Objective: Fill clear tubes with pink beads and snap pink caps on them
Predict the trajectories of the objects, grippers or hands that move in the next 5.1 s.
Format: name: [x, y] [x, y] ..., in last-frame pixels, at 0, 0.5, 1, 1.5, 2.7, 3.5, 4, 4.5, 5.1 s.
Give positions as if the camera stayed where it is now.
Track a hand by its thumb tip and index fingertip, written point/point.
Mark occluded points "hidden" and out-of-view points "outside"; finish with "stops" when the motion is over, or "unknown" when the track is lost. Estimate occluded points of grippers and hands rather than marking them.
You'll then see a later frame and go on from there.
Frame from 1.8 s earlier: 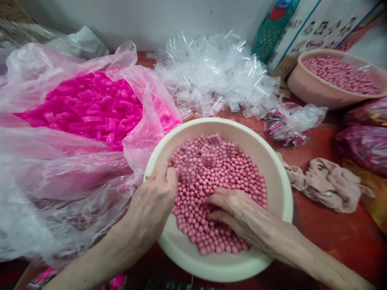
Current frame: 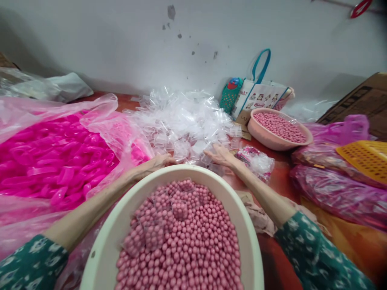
clear plastic tube: hidden hidden [215, 155] [201, 183] hidden [200, 263] [189, 256] [196, 241] [187, 255]
clear plastic tube: hidden hidden [221, 165] [218, 215] [208, 229] [209, 229] [212, 225] [210, 219] [214, 220]
left hand: [178, 168]/[178, 166] [179, 166]/[181, 167] [174, 158]/[172, 156] [161, 161]/[158, 152] outside [183, 283]/[173, 288] [181, 272]/outside [195, 261]/[190, 261] [183, 267]/[175, 270]
right hand: [209, 152]/[211, 147] [207, 164]/[207, 158] [213, 154]/[211, 153] [206, 191]/[202, 192] [218, 270]/[204, 267] [210, 273]/[208, 269] [210, 270]/[197, 256] [211, 243]/[208, 250] [209, 249]/[213, 246]

